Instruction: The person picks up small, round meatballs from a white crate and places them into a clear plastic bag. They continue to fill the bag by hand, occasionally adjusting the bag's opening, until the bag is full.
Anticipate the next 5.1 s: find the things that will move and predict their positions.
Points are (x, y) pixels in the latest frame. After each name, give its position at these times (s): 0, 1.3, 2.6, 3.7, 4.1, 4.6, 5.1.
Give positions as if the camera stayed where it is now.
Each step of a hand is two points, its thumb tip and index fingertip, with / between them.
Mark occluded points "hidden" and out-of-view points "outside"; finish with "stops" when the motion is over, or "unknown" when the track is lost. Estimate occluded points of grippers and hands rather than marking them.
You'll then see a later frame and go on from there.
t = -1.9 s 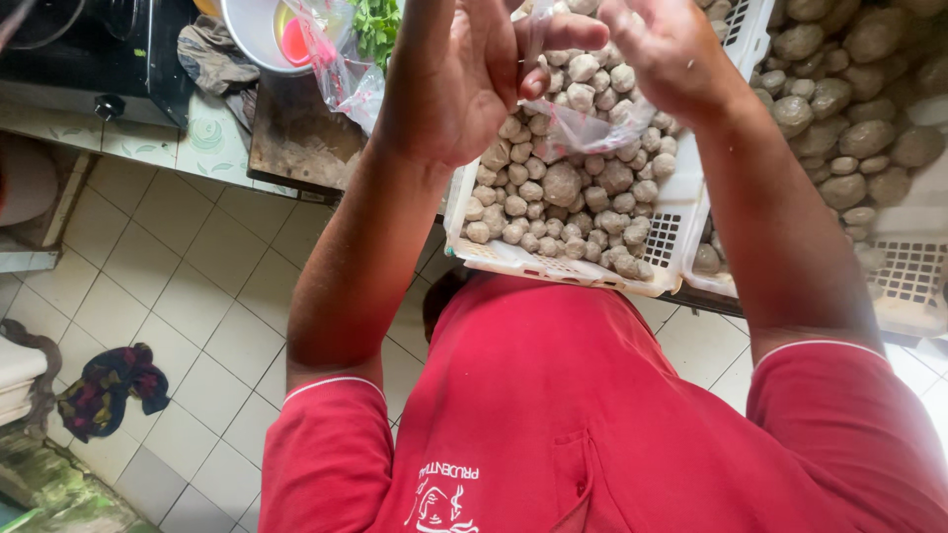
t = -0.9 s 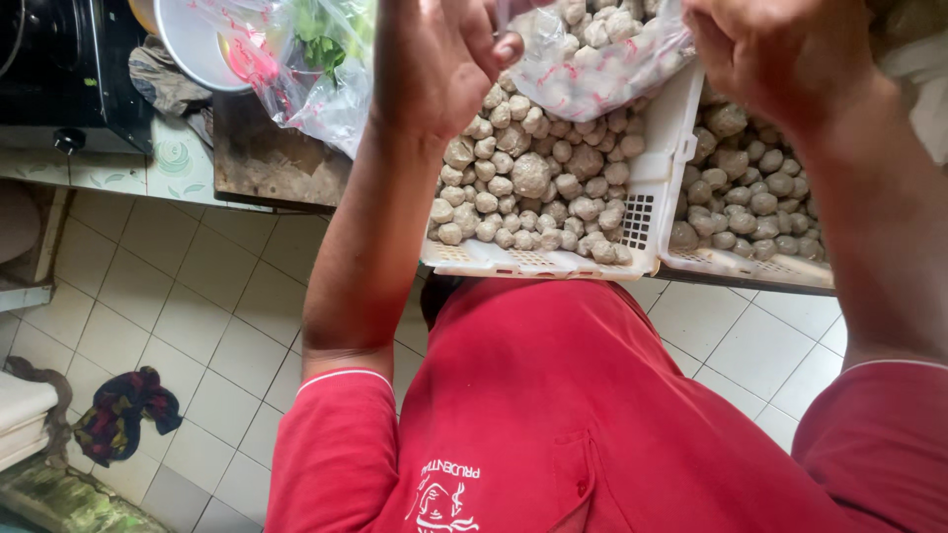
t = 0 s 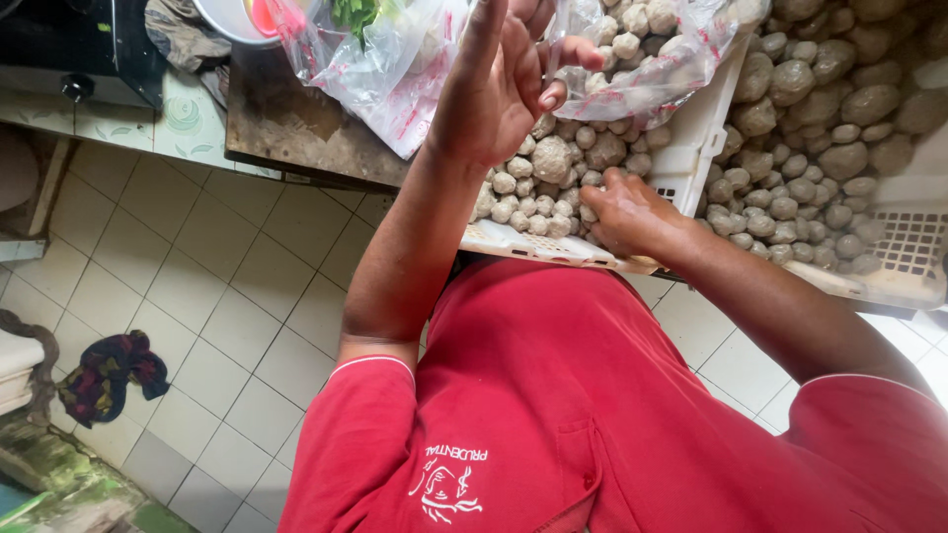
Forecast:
clear plastic bag of meatballs: (644, 56) (654, 49) (654, 59) (656, 45) (661, 51) (656, 55) (662, 43)
handful of small meatballs: hidden hidden hidden (609, 156) (639, 148) hidden hidden
right hand: (594, 224)/(587, 200) (640, 152)/(590, 160) (602, 239)/(593, 201) (599, 182)/(581, 155) (609, 165)/(613, 152) (586, 204)/(570, 186) (575, 205)/(545, 194)

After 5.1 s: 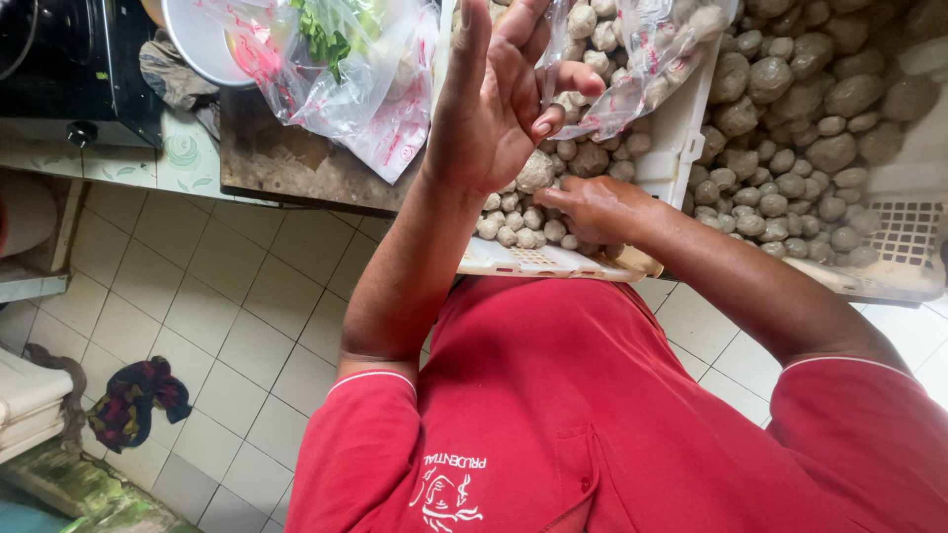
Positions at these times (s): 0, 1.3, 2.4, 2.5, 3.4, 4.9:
clear plastic bag of meatballs: (634, 59) (639, 53) (665, 4) outside (638, 85) (634, 90)
handful of small meatballs: hidden hidden (657, 97) (637, 88) hidden hidden
left hand: (459, 9)/outside (472, 5)/outside (464, 43)/outside (457, 47)/outside (472, 17)/(574, 6) (481, 28)/(582, 29)
right hand: (568, 215)/(538, 205) (566, 159)/(539, 146) (756, 54)/(673, 34) (755, 38)/(664, 19) (599, 232)/(575, 207) (570, 240)/(556, 234)

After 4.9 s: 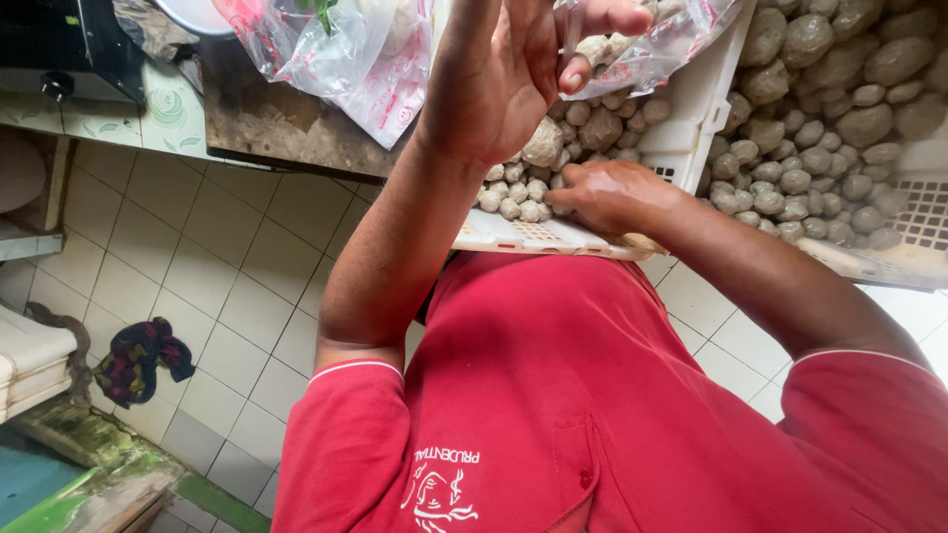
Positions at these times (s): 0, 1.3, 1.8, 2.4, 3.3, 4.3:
clear plastic bag of meatballs: (652, 38) (635, 58) (653, 49) (640, 50) (649, 44) (635, 32)
right hand: (574, 211)/(560, 205) outside (609, 212)/(588, 177) (606, 211)/(590, 170) (571, 215)/(562, 202) (534, 209)/(526, 188)

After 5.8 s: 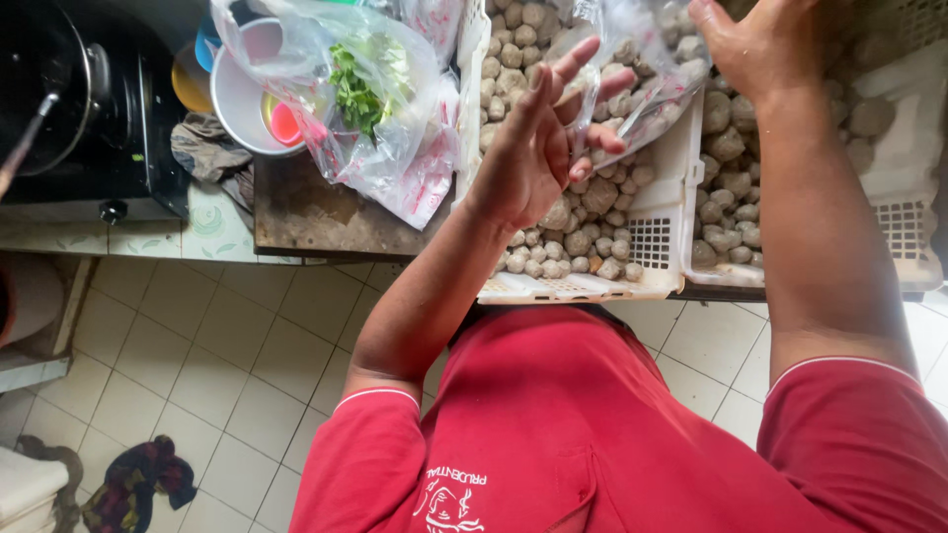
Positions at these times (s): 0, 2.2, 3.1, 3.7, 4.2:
clear plastic bag of meatballs: (649, 71) (274, 313) (234, 252) (242, 200) (176, 212)
left hand: (530, 73)/(588, 42) (61, 382)/(109, 363) (43, 309)/(84, 285) (123, 250)/(137, 240) (292, 298)/(293, 281)

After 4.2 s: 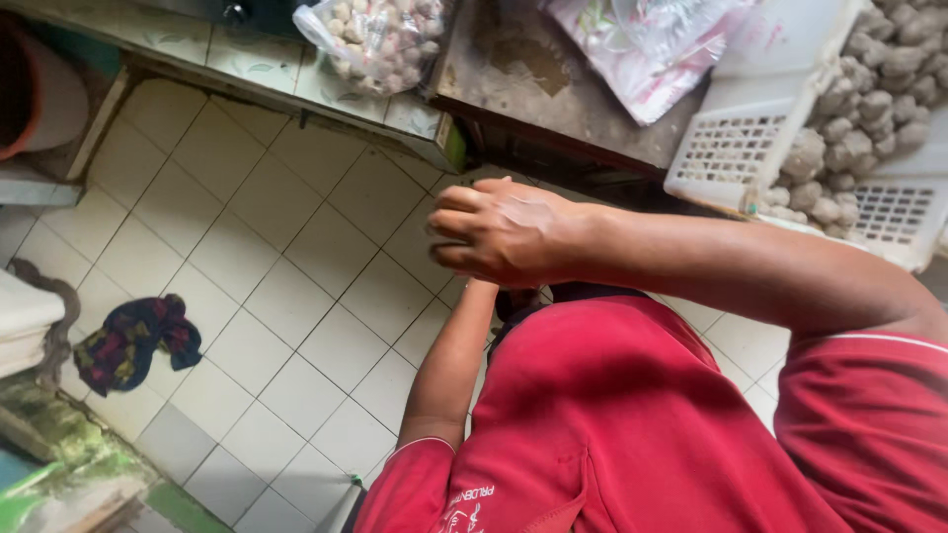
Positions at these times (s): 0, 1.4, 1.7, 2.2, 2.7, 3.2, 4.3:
thin plastic bag with red print: hidden (684, 151) (679, 151) (888, 165) (947, 252) outside (889, 289)
left hand: (520, 201)/(519, 182) (654, 185)/(645, 161) (650, 156)/(642, 161) (882, 106)/(884, 97) outside outside/(940, 220) (854, 273)/(856, 273)
right hand: (477, 269)/(450, 253) (788, 383)/(801, 377) (893, 316)/(938, 285) (945, 268)/outside outside outside outside

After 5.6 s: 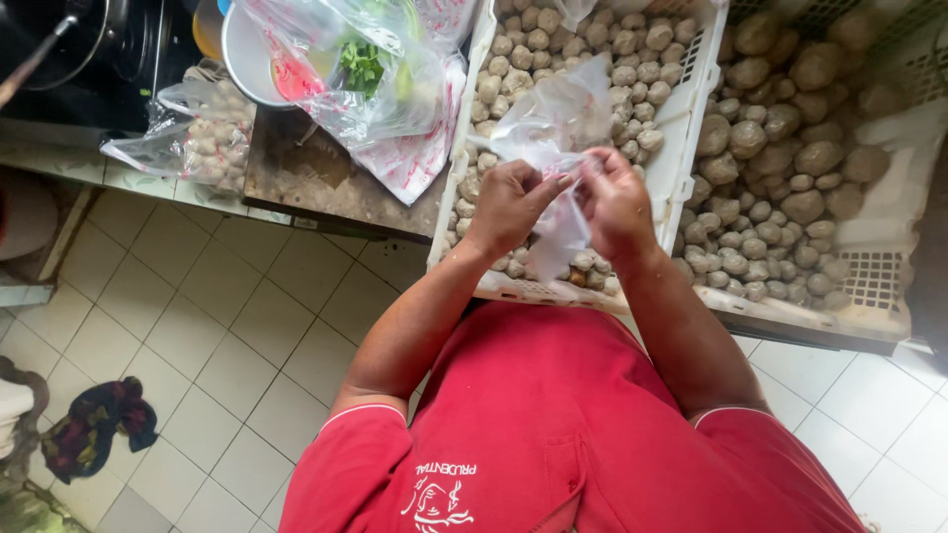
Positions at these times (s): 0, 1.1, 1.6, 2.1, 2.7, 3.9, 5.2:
thin plastic bag with red print: (554, 155) (563, 119) (560, 56) (574, 55) (561, 71) (572, 94) (582, 58)
handful of small meatballs: hidden hidden hidden hidden hidden (593, 228) (605, 201)
left hand: (563, 180)/(533, 202) (534, 112)/(541, 95) (523, 101)/(507, 23) (545, 104)/(536, 35) (534, 98)/(522, 42) (545, 103)/(537, 57) (545, 103)/(546, 40)
right hand: (594, 167)/(588, 162) (526, 183)/(533, 169) (574, 109)/(574, 97) (573, 173)/(589, 110) (508, 184)/(505, 127) (587, 235)/(578, 220) (582, 213)/(585, 208)

